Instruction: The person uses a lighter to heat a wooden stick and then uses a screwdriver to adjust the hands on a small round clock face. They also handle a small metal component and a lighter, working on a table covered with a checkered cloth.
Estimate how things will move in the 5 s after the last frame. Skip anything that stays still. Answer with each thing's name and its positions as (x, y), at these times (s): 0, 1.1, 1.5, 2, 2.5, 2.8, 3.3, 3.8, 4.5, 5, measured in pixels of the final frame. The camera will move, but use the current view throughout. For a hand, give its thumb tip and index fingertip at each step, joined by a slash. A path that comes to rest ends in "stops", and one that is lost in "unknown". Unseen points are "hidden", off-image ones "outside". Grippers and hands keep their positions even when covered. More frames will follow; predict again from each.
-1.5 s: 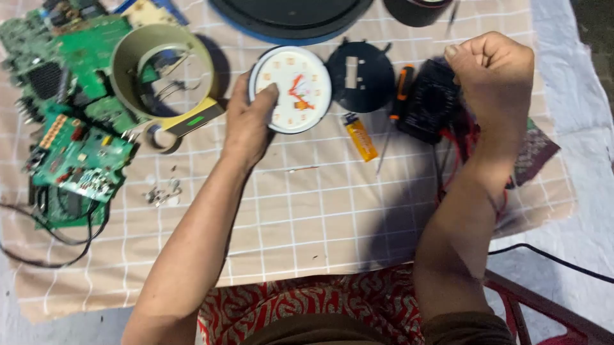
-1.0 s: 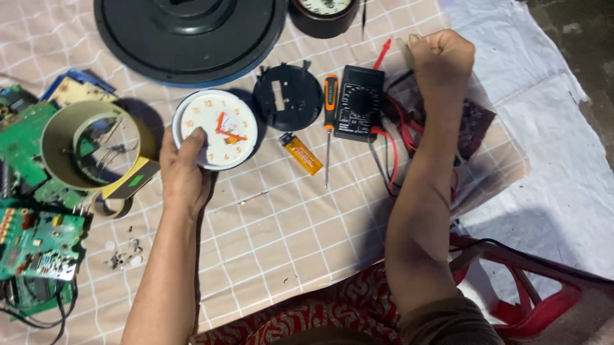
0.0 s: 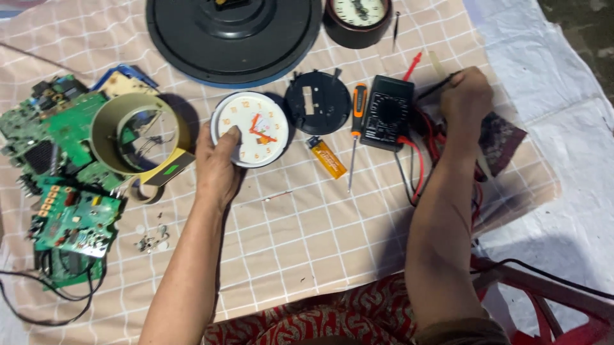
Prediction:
white clock face with orange hands: (249, 129) (248, 141) (249, 142) (243, 135) (246, 134) (238, 139) stops
long beige stick: (460, 115) (274, 101) (152, 166) (261, 152) (264, 168) (281, 174) (272, 256) (187, 265) (209, 265) (218, 263)
orange lighter: (327, 157) (327, 157) (327, 157) (327, 157) (327, 157) (327, 157) (327, 157) (327, 153) (303, 215) (306, 222)
left hand: (237, 128)/(230, 118) (227, 128)/(230, 127) (225, 130)/(224, 126) (229, 132)/(201, 119) (230, 136)/(203, 120) (227, 157)/(192, 136) (234, 203)/(246, 179) (224, 236)/(223, 216) (252, 231)/(255, 212) (263, 233)/(264, 212)
right hand: (457, 83)/(457, 86) (433, 42)/(432, 36) (393, 59)/(401, 64) (298, 106)/(300, 93) (277, 129)/(274, 115) (282, 132)/(277, 119) (267, 230)/(258, 219) (323, 166)/(326, 144) (304, 201)/(291, 208) (297, 194)/(292, 228)

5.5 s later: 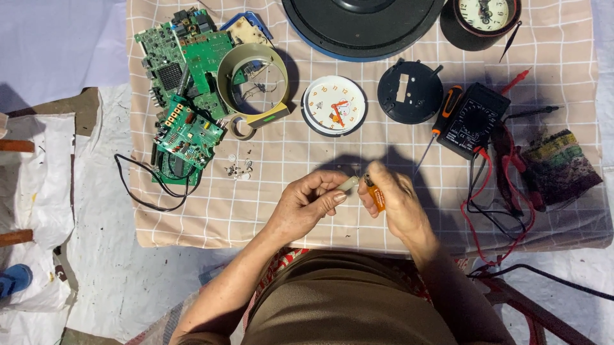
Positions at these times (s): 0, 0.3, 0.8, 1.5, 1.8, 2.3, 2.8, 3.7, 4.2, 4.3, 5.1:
long beige stick: (320, 203) (322, 203) (321, 203) (294, 202) (290, 202) (278, 201) (286, 221) (302, 242) (301, 241) (301, 241) (297, 245)
orange lighter: (375, 195) (374, 194) (372, 194) (408, 143) (398, 151) stops
orange and black screwdriver: (436, 130) (436, 130) (436, 130) (436, 130) (436, 130) (436, 130) (433, 140) (427, 192) (419, 186) (418, 185) (414, 195)
left hand: (345, 196)/(348, 180) (347, 195)/(350, 180) (347, 196)/(348, 180) (316, 186)/(314, 173) (310, 186)/(309, 174) (295, 191)/(296, 180) (309, 190)/(314, 179) (321, 206)/(337, 201) stops
right hand: (374, 166)/(360, 191) (374, 169)/(362, 195) (373, 165)/(360, 192) (400, 139)/(412, 131) (336, 167)/(334, 166) (411, 153)/(411, 157) (424, 157)/(439, 145) (419, 179)/(416, 173) (415, 177)/(414, 169) (414, 177)/(414, 168) (409, 183)/(412, 172)

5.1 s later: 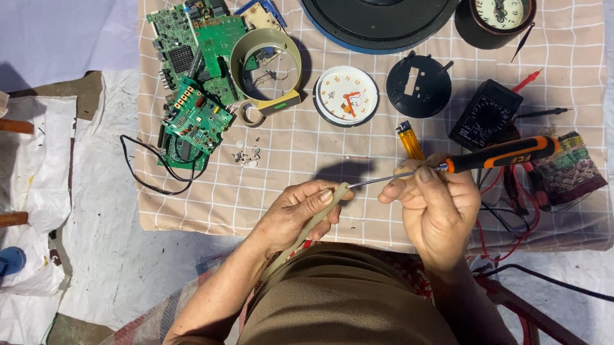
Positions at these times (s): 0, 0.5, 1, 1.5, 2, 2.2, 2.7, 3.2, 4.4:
orange and black screwdriver: (449, 166) hidden hidden hidden (443, 224) (448, 221) (453, 210) (455, 203) (456, 195)
right hand: (421, 174)/(425, 163) (451, 190)/(433, 205) (416, 195)/(433, 190) (418, 197)/(430, 191) (420, 194)/(433, 187) (422, 193)/(434, 184) (420, 187)/(426, 184) (421, 180)/(424, 181) (422, 169)/(426, 174)

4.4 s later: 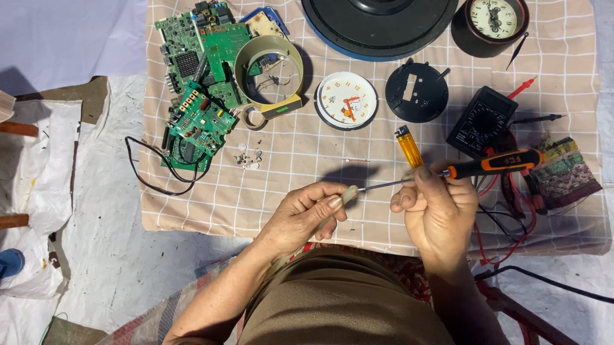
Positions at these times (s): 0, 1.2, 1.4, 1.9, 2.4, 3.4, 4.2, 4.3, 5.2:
white clock face with orange hands: (345, 100) (345, 100) (345, 100) (345, 100) (345, 100) (345, 100) (342, 102) (341, 102) (349, 140)
long beige stick: (309, 233) (287, 186) (276, 172) (280, 155) (478, 51) (543, 105) stops
orange and black screwdriver: (451, 172) (458, 171) (451, 178) (452, 182) (541, 245) (560, 205) (415, 101) (410, 99) (437, 133)
left hand: (336, 200)/(349, 193) (299, 163)/(301, 147) (284, 146)/(282, 132) (292, 136)/(286, 125) (505, 28)/outside (464, 92)/(466, 70) (320, 93)/(325, 106) (324, 89)/(327, 105) (333, 142)/(332, 125)
right hand: (422, 170)/(425, 174) (439, 171)/(442, 177) (424, 174)/(431, 180) (422, 181)/(430, 184) (517, 243)/(526, 235) (552, 200)/(541, 198) (407, 93)/(403, 101) (401, 90)/(396, 100) (419, 127)/(422, 132)

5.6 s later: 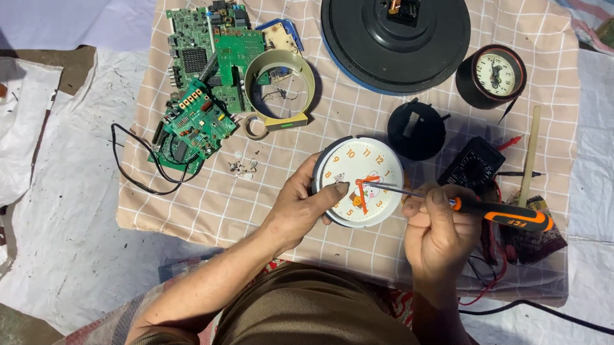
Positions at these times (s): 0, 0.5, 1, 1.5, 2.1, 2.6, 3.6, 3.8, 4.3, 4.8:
white clock face with orange hands: (359, 181) (361, 184) (361, 184) (360, 184) (359, 185) (358, 187) (358, 188) (357, 189) (357, 193) (355, 194)
orange and black screwdriver: (456, 203) (458, 209) (457, 210) (455, 212) (451, 214) (450, 216) (451, 218) (450, 221) (450, 225) (449, 227)
right hand: (428, 191)/(443, 199) (429, 195)/(441, 203) (430, 198)/(436, 203) (429, 200)/(437, 203) (425, 200)/(428, 207) (423, 204)/(433, 207) (424, 204)/(429, 211) (420, 208)/(432, 208) (418, 212)/(432, 212) (416, 214)/(433, 213)

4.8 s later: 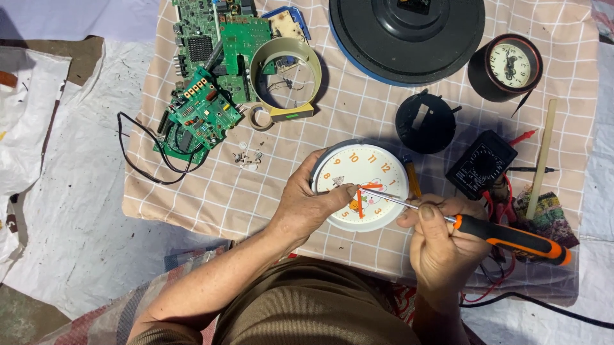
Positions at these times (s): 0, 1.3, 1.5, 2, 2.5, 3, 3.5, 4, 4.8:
white clock face with orange hands: (362, 186) (365, 186) (365, 186) (364, 187) (363, 189) (363, 190) (351, 183) (301, 176) (289, 181)
orange lighter: (413, 177) (413, 177) (413, 177) (413, 177) (413, 177) (413, 177) (413, 177) (413, 177) (398, 172)
orange and black screwdriver: (458, 221) (461, 224) (461, 226) (458, 235) (455, 239) (457, 234) (473, 228) (453, 205) (440, 179)
left hand: (355, 191)/(345, 157) (358, 192)/(344, 157) (357, 191)/(344, 156) (358, 195)/(344, 159) (357, 194)/(343, 160) (357, 195)/(344, 161) (346, 190)/(333, 159) (300, 185)/(287, 156) (288, 183)/(276, 164)
right hand: (424, 208)/(441, 207) (428, 210)/(439, 212) (426, 214)/(442, 214) (423, 220)/(435, 219) (420, 223)/(437, 223) (426, 220)/(445, 219) (451, 214)/(436, 228) (437, 209)/(444, 213) (404, 181)/(417, 173)

